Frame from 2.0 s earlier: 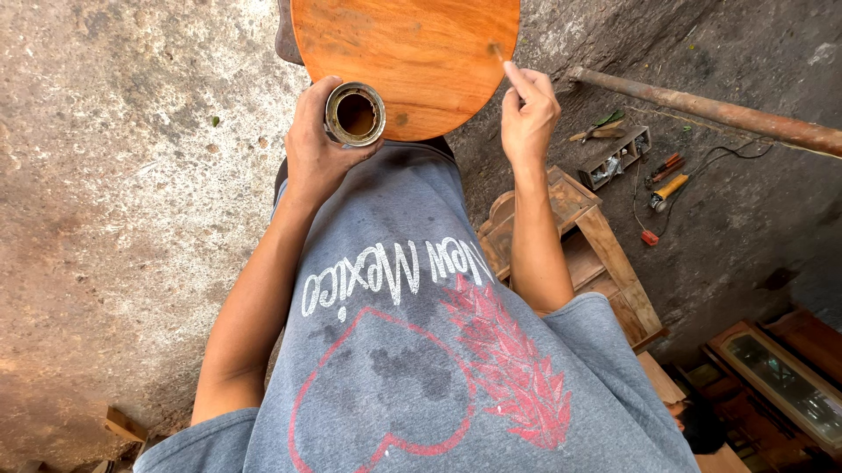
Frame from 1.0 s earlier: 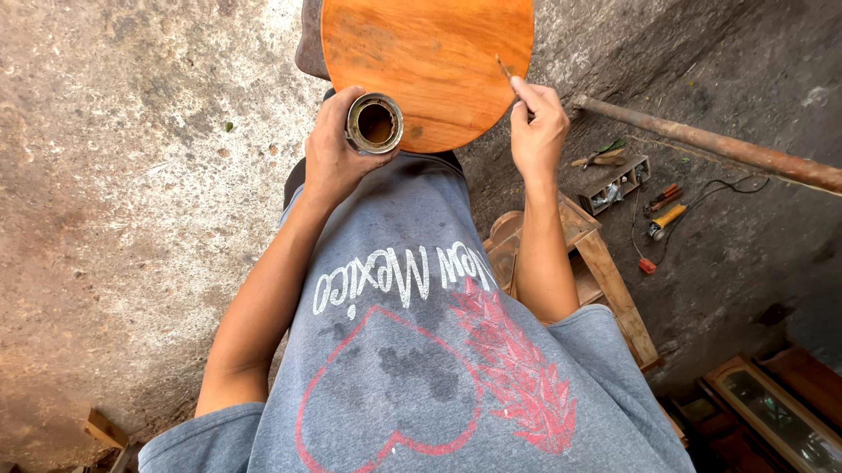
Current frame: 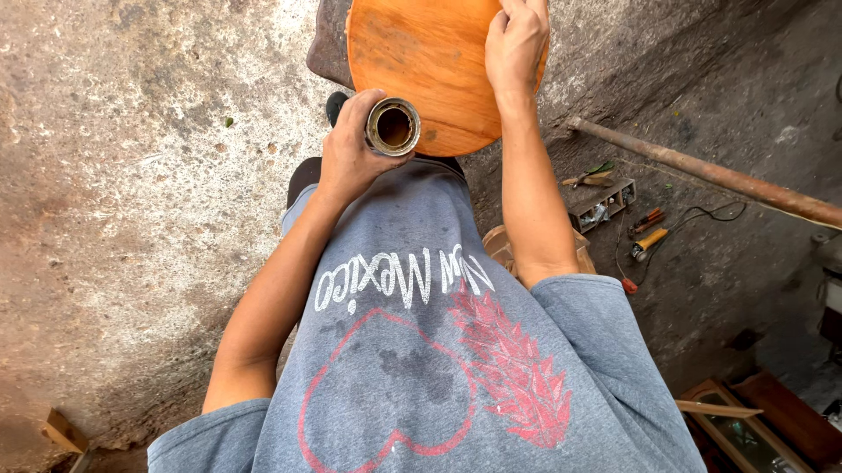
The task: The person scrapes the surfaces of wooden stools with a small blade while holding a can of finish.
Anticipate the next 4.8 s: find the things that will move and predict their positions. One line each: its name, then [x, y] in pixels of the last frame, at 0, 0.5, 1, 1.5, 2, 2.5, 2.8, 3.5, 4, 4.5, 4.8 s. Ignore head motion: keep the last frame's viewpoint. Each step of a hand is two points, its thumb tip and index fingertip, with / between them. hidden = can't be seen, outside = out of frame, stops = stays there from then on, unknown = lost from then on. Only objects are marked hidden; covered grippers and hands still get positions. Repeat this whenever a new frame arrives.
small open can of finish: [392, 127] [392, 128] [392, 131] [345, 135] [379, 156] [392, 174] [348, 208] [169, 232] [102, 236] [105, 210] [173, 142]
small black-handled blade: hidden hidden hidden [576, 82] [437, 61] [401, 43] [397, 53] [473, 143] [413, 181] [390, 193] [443, 197]
left hand: [410, 151]/[380, 93] [407, 151]/[380, 94] [407, 155]/[381, 97] [374, 166]/[337, 104] [407, 181]/[366, 128] [421, 198]/[379, 149] [383, 223]/[333, 182] [211, 242]/[143, 208] [146, 248]/[100, 219] [152, 228]/[89, 184] [210, 175]/[155, 103]
right hand: [507, 14]/outside [507, 11]/outside [501, 4]/[492, 6] [580, 72]/[583, 58] [456, 74]/[446, 56] [422, 56]/[404, 41] [421, 50]/[402, 36] [472, 142]/[470, 125] [410, 191]/[411, 172] [387, 198]/[388, 184] [431, 189]/[432, 186]

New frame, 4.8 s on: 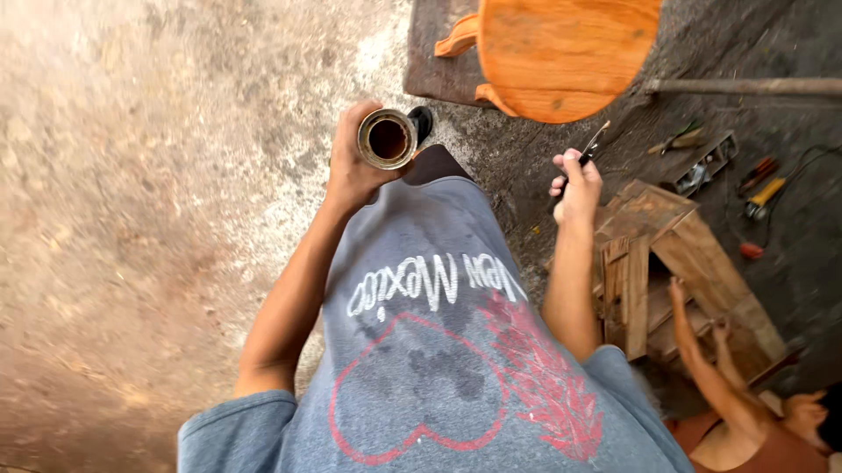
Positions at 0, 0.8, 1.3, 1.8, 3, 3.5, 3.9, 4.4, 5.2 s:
small open can of finish: [387, 139] outside outside outside outside outside outside outside outside
small black-handled blade: [581, 159] [621, 52] [564, 30] [463, 118] [445, 61] [444, 58] [444, 62] [445, 62] [436, 50]
round orange wooden stool: [566, 46] [548, 7] outside outside stops
left hand: [411, 163]/[379, 108] outside outside outside outside outside outside outside outside
right hand: [570, 153]/[568, 152] [594, 45]/[597, 63] outside/[552, 10] [461, 116]/[470, 114] [429, 67]/[443, 64] [428, 66]/[440, 61] [425, 66]/[437, 63] [435, 64]/[446, 61] [418, 62]/[431, 57]

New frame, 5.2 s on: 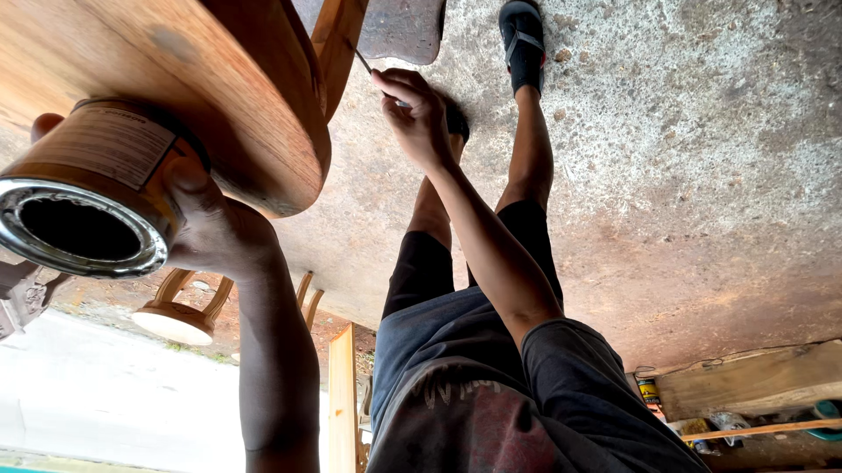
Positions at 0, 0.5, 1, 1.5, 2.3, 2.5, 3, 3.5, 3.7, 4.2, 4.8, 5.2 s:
small open can of finish: [100, 189] [95, 189] [95, 193] [99, 190] [93, 189] [91, 192] [90, 190] [90, 196] [92, 196] [93, 190] [95, 207] [100, 211]
small black-handled blade: [367, 67] [368, 65] [356, 77] [357, 62] [362, 104] [343, 134] [326, 190] [327, 154] [328, 179] [329, 160] [353, 69] [339, 93]
left hand: [185, 179]/[104, 174] [180, 178]/[90, 175] [182, 183]/[92, 184] [184, 187]/[102, 181] [187, 183]/[83, 186] [182, 182]/[72, 190] [177, 180]/[78, 178] [168, 185]/[75, 190] [169, 191]/[77, 194] [171, 185]/[77, 193] [186, 199]/[101, 203] [181, 205]/[96, 200]
right hand: [389, 98]/[377, 78] [393, 89]/[378, 73] [380, 99]/[365, 82] [375, 95]/[361, 75] [380, 129]/[359, 108] [370, 150]/[350, 131] [344, 207]/[332, 185] [343, 191]/[330, 164] [348, 199]/[335, 175] [357, 182]/[336, 161] [371, 101]/[351, 81] [366, 117]/[343, 99]

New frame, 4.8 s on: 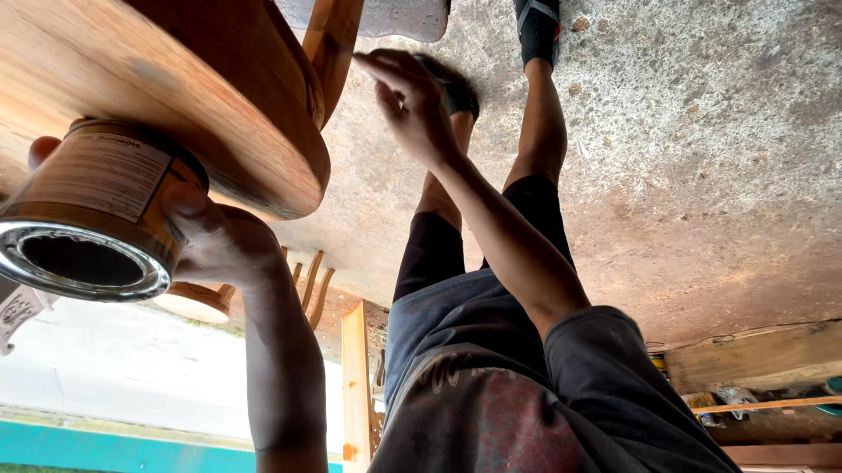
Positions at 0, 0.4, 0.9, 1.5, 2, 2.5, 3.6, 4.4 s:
small open can of finish: [100, 213] [105, 218] [107, 222] [113, 228] [138, 234] [116, 212] [259, 238] [338, 438]
small black-handled blade: [355, 55] [341, 82] [349, 89] [379, 50] [502, 37] outside outside [230, 406]
round orange wooden stool: [164, 76] [164, 76] [164, 76] [164, 76] [164, 76] [164, 76] [324, 25] [295, 362]
left hand: [189, 203]/[106, 206] [183, 211]/[101, 205] [182, 216]/[86, 220] [189, 226]/[101, 229] [210, 230]/[112, 217] [198, 198]/[69, 186] [270, 258]/[242, 204] [349, 448]/[324, 427]
right hand: [375, 89]/[353, 69] [370, 106]/[345, 89] [382, 103]/[356, 90] [394, 72]/[375, 54] [510, 65]/[509, 45] outside [370, 16]/outside [252, 412]/[228, 393]

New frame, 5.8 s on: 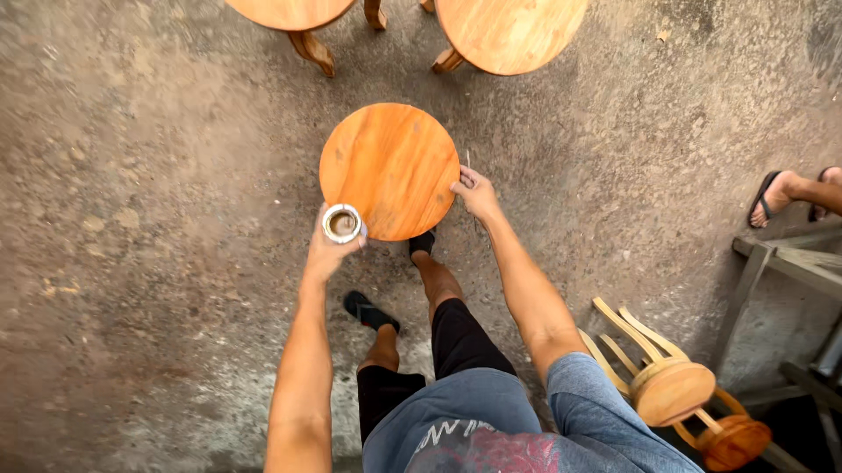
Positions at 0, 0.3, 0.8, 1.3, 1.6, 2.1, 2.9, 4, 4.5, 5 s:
small open can of finish: [342, 225] [304, 293] [340, 417] outside outside outside outside outside outside [665, 464]
small black-handled blade: [468, 167] [463, 210] [375, 462] outside outside outside outside outside outside [729, 429]
round orange wooden stool: [389, 171] [391, 173] [392, 124] [392, 124] [392, 124] [392, 124] [392, 124] [392, 124] [392, 124] hidden
left hand: [363, 242]/[328, 206] [329, 309]/[300, 271] [340, 445]/[338, 392] outside outside outside outside outside outside outside/[662, 453]
right hand: [450, 186]/[453, 165] [450, 220]/[461, 195] outside/[385, 455] outside outside outside outside outside outside [719, 435]/[722, 429]

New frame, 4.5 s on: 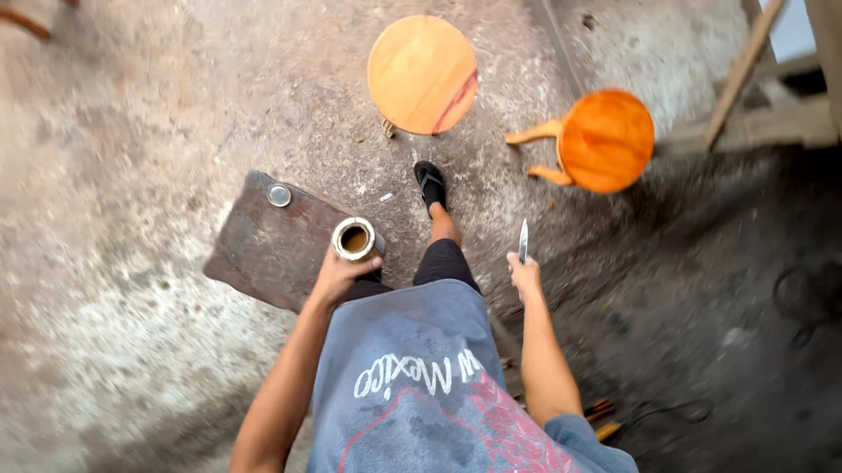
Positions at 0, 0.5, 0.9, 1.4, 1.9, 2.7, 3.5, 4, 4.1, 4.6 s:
small open can of finish: [355, 239] [391, 117] [394, 109] [443, 121] [396, 242] [207, 398] [203, 462] [297, 448] [304, 448] outside
small black-handled blade: [522, 246] [506, 72] [471, 42] [511, 58] [479, 84] [210, 243] [416, 205] [437, 223] [401, 216] outside
pale wooden stool with red streak: [422, 75] [422, 75] [431, 79] [440, 84] [400, 152] [204, 319] [215, 309] stops
left hand: [381, 259]/[366, 229] [412, 126]/[389, 111] [411, 114]/[384, 106] [456, 138]/[425, 113] [411, 266]/[370, 221] [233, 396]/[194, 390] [233, 437]/[212, 442] [328, 433]/[277, 440] [334, 436]/[286, 440] outside
right hand: [506, 249]/[507, 255] [497, 85]/[504, 81] [462, 66]/[470, 56] [504, 83]/[503, 77] [467, 124]/[471, 110] [224, 278]/[222, 256] [401, 226]/[414, 219] [423, 231]/[437, 233] [402, 224]/[414, 232] outside

